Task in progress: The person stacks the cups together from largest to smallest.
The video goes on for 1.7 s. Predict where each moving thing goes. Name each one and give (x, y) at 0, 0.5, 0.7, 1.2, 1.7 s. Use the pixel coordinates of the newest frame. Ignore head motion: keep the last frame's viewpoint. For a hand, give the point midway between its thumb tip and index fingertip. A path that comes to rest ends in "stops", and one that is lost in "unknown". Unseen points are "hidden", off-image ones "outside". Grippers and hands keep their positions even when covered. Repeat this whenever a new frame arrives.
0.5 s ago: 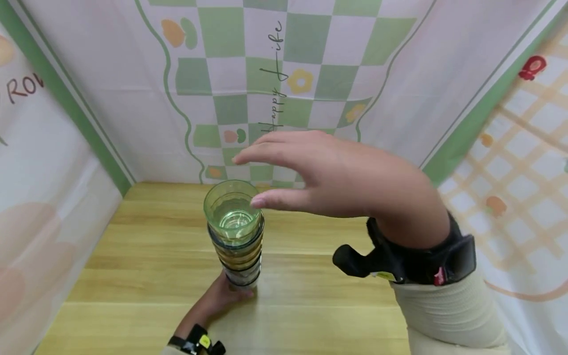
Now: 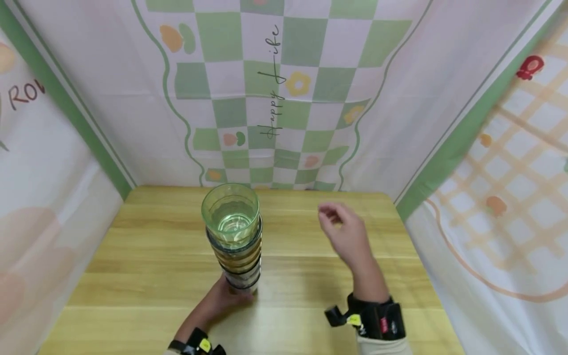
stack of translucent colored cups: (236, 245) (235, 244) (234, 244) (252, 223) (275, 169)
left hand: (258, 280) (257, 280) (257, 280) (267, 259) (283, 214)
right hand: (329, 213) (309, 280) stops

